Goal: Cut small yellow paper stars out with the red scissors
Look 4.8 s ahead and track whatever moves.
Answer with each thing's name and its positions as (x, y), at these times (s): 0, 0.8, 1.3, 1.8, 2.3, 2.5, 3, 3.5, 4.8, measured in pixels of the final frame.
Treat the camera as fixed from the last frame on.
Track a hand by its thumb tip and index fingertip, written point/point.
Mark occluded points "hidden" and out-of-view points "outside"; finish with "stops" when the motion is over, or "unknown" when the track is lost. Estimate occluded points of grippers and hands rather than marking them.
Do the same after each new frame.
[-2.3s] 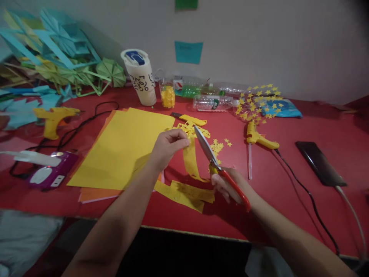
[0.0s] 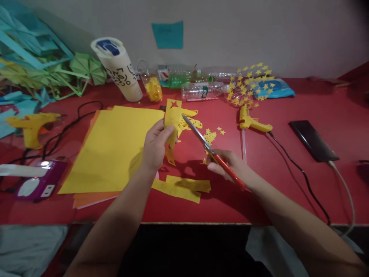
red-handled scissors: (212, 152) (208, 158) (208, 158) (208, 158) (208, 158) (208, 158) (208, 158) (207, 159) (207, 161)
yellow paper strip with star cutouts: (172, 129) (173, 130) (173, 130) (173, 131) (173, 132) (173, 132) (173, 133) (177, 140) (182, 138)
right hand: (201, 167)/(212, 167) (202, 172)/(210, 176) (201, 170)/(213, 176) (201, 170)/(214, 178) (200, 169)/(212, 177) (199, 169)/(213, 177) (200, 168)/(212, 176) (200, 169)/(212, 177) (200, 169)/(212, 179)

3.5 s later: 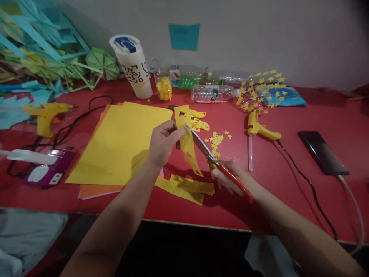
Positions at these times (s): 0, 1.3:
left hand: (183, 129)/(182, 135) (188, 130)/(190, 134)

